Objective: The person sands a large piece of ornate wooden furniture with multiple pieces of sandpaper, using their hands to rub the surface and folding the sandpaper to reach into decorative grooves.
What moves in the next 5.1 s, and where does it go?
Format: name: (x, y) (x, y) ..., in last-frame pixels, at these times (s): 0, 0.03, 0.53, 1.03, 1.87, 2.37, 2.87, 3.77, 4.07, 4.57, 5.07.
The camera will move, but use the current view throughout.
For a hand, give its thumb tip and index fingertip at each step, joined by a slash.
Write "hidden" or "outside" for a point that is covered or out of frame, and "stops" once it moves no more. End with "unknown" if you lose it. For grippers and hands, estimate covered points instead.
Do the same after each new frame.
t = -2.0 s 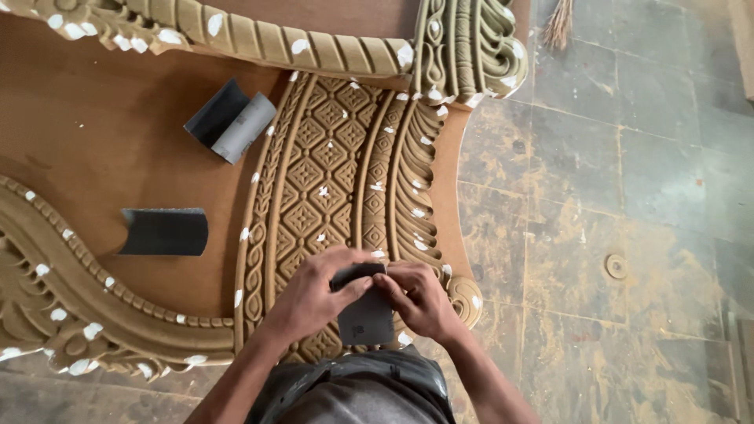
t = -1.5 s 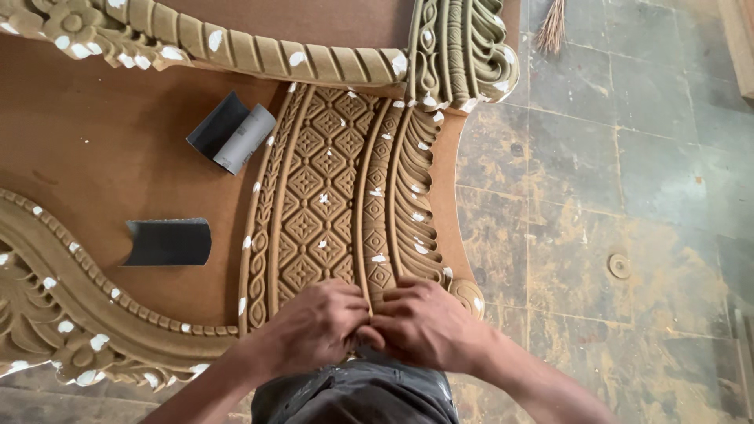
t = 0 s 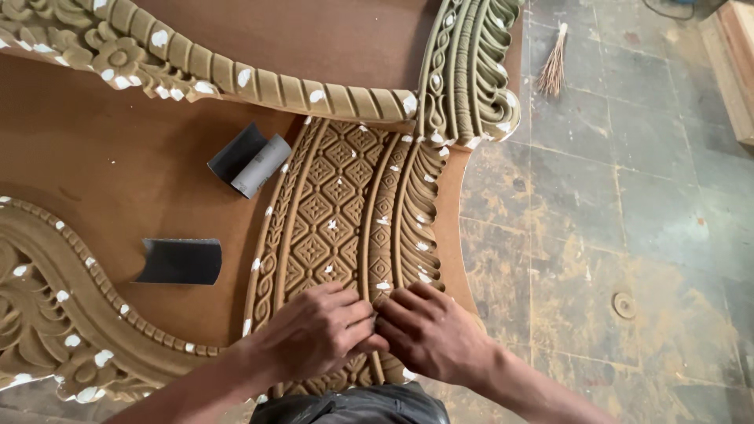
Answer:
creased gray-black sandpaper piece: hidden hidden (391, 361) (494, 331) hidden hidden hidden (402, 387) (401, 389) (399, 389) hidden
left hand: (383, 347)/(359, 336) (380, 348)/(356, 336) (381, 385)/(358, 365) (322, 396)/(282, 403) outside/(341, 400) (402, 418)/(368, 397) (387, 404)/(369, 385) (371, 393)/(347, 382) (369, 395)/(345, 384) (382, 407)/(338, 396) (368, 414)/(346, 407)
right hand: (368, 346)/(380, 329) (369, 346)/(382, 329) (418, 380)/(410, 373) (502, 356)/(508, 359) (402, 416)/(409, 399) outside outside/(450, 415) (427, 406)/(423, 399) (430, 411)/(433, 398) (412, 407)/(422, 401) (441, 423)/(427, 409)

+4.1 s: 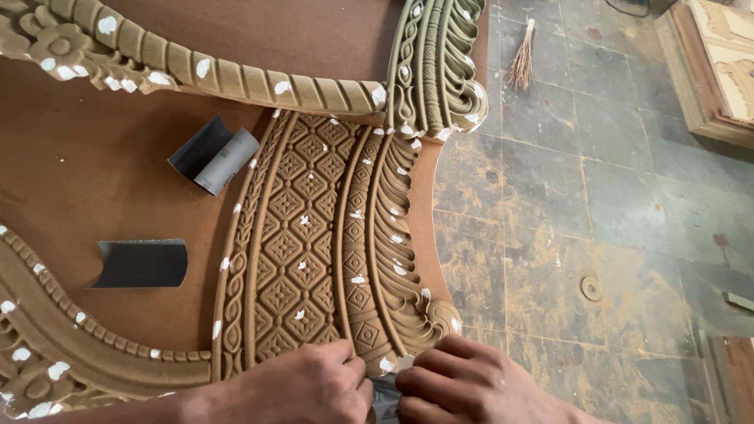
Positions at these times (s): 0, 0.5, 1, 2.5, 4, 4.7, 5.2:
creased gray-black sandpaper piece: (385, 398) (383, 399) hidden (384, 300) (340, 296) (348, 327) (349, 339)
left hand: (352, 406)/(328, 398) (366, 418)/(320, 410) outside/(329, 421) (369, 317)/(314, 316) (307, 266)/(312, 277) (340, 292)/(339, 300) (341, 299)/(335, 306)
right hand: (415, 418)/(418, 405) (396, 416)/(407, 408) outside/(412, 417) (396, 303)/(424, 287) (360, 265)/(368, 285) (345, 304)/(350, 304) (357, 317)/(358, 319)

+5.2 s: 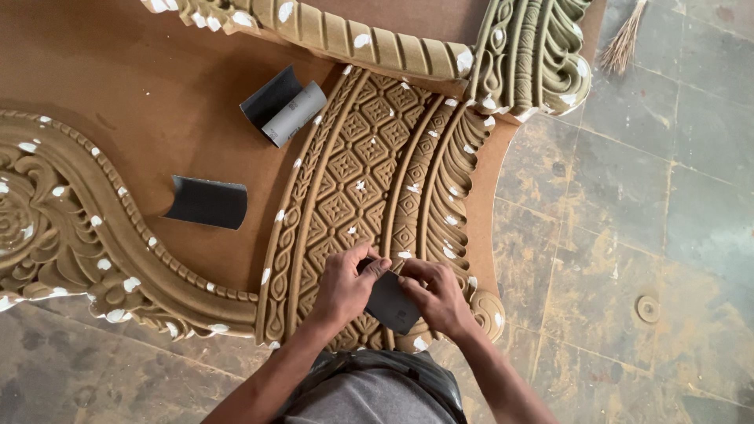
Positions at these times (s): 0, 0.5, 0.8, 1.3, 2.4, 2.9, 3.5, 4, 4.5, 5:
creased gray-black sandpaper piece: (391, 299) (381, 285) (380, 285) (381, 277) (390, 266) (388, 256) (394, 277) (396, 268) (399, 293) (381, 312)
left hand: (389, 258)/(382, 264) (365, 244)/(368, 253) (360, 244)/(363, 253) (356, 232)/(358, 251) (356, 253)/(357, 259) (368, 258)/(363, 239) (374, 257)/(368, 262) (372, 264)/(370, 265) (400, 269)/(410, 241) (400, 282)/(395, 284)
right hand: (403, 280)/(402, 281) (408, 268)/(405, 279) (411, 269)/(410, 282) (424, 275)/(408, 244) (422, 260)/(424, 255) (414, 274)/(421, 251) (424, 268)/(426, 268) (416, 252)/(437, 246) (412, 280)/(402, 266) (397, 279)/(395, 273)

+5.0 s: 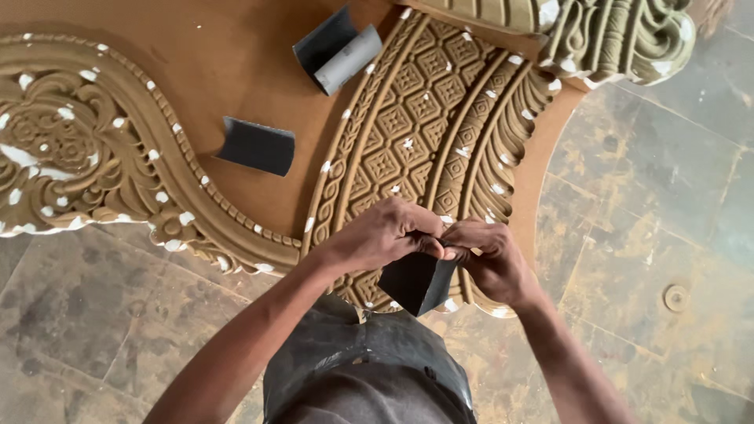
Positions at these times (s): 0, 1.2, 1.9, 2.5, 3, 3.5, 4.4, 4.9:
creased gray-black sandpaper piece: (419, 280) (316, 253) (338, 227) (357, 186) (352, 186) (340, 168) (341, 187) (330, 187)
left hand: (443, 254)/(437, 254) (369, 225)/(365, 230) (362, 205)/(372, 196) (363, 185)/(361, 144) (352, 202)/(358, 180) (338, 174)/(340, 158) (346, 184)/(346, 182) (362, 221)/(355, 187)
right hand: (440, 250)/(439, 243) (357, 219)/(381, 228) (400, 221)/(398, 227) (407, 218)/(412, 198) (401, 229)/(401, 214) (400, 202)/(403, 188) (365, 241)/(386, 187) (347, 218)/(404, 162)

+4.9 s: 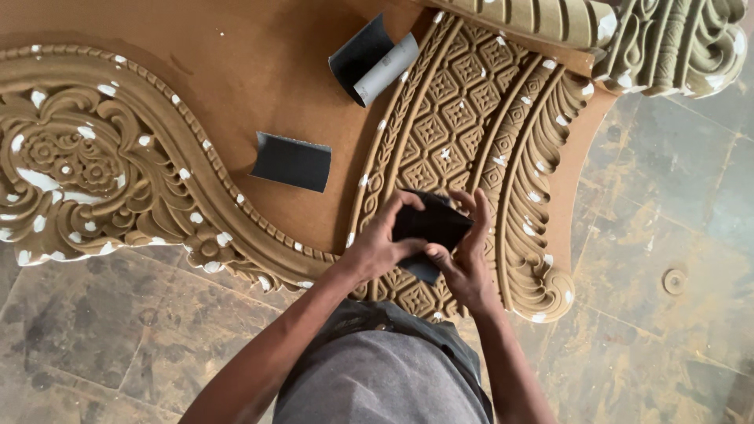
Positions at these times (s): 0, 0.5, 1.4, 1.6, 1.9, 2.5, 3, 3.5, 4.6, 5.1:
creased gray-black sandpaper piece: (429, 232) (400, 212) (362, 132) stops
curved gray-black sandpaper sheet: (292, 163) (292, 163) (296, 155) (334, 152) (394, 239) (432, 205) (421, 218) (418, 224) (410, 203) (431, 221)
left hand: (430, 244)/(419, 208) (405, 223)/(399, 186) (300, 180)/(302, 168) (328, 177)/(324, 172) (390, 228)/(399, 216) (393, 227)/(385, 184) (394, 232)/(386, 177) (405, 225)/(409, 184) (403, 191)/(417, 188) (428, 203)/(423, 164)
right hand: (428, 250)/(478, 188) (448, 225)/(473, 198) (424, 238)/(444, 210) (425, 236)/(440, 207) (433, 227)/(412, 206) (466, 218)/(479, 193) (432, 250)/(419, 241) (419, 275)/(428, 229) (416, 245)/(426, 196) (437, 231)/(457, 193)

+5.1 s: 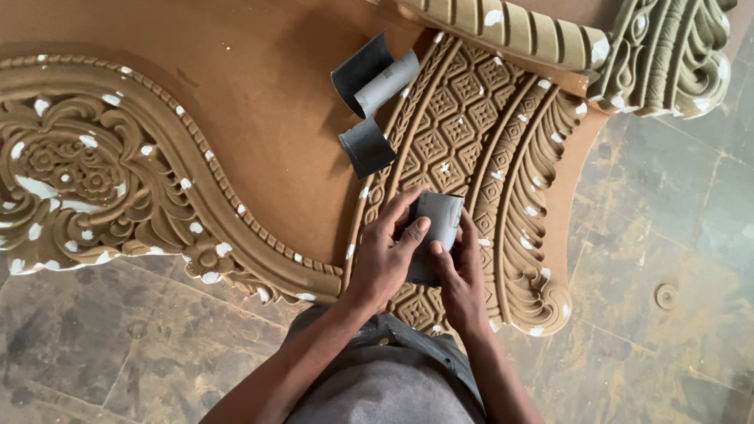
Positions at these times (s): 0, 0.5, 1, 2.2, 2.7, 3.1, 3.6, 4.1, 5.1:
curved gray-black sandpaper sheet: (434, 236) (443, 237) (443, 242) (427, 245) (414, 237) (414, 237) (423, 244) (423, 256) (439, 245)
left hand: (429, 217)/(424, 179) (429, 226)/(426, 209) (422, 229)/(421, 221) (417, 223)/(420, 218) (407, 214)/(403, 215) (412, 221)/(404, 220) (421, 231)/(416, 213) (427, 244)/(428, 231) (440, 231)/(442, 219)
right hand: (437, 245)/(456, 207) (450, 246)/(464, 206) (449, 248)/(441, 220) (451, 235)/(420, 239) (442, 239)/(422, 253) (430, 250)/(414, 259) (443, 241)/(427, 242) (456, 228)/(439, 232) (463, 238)/(438, 242)

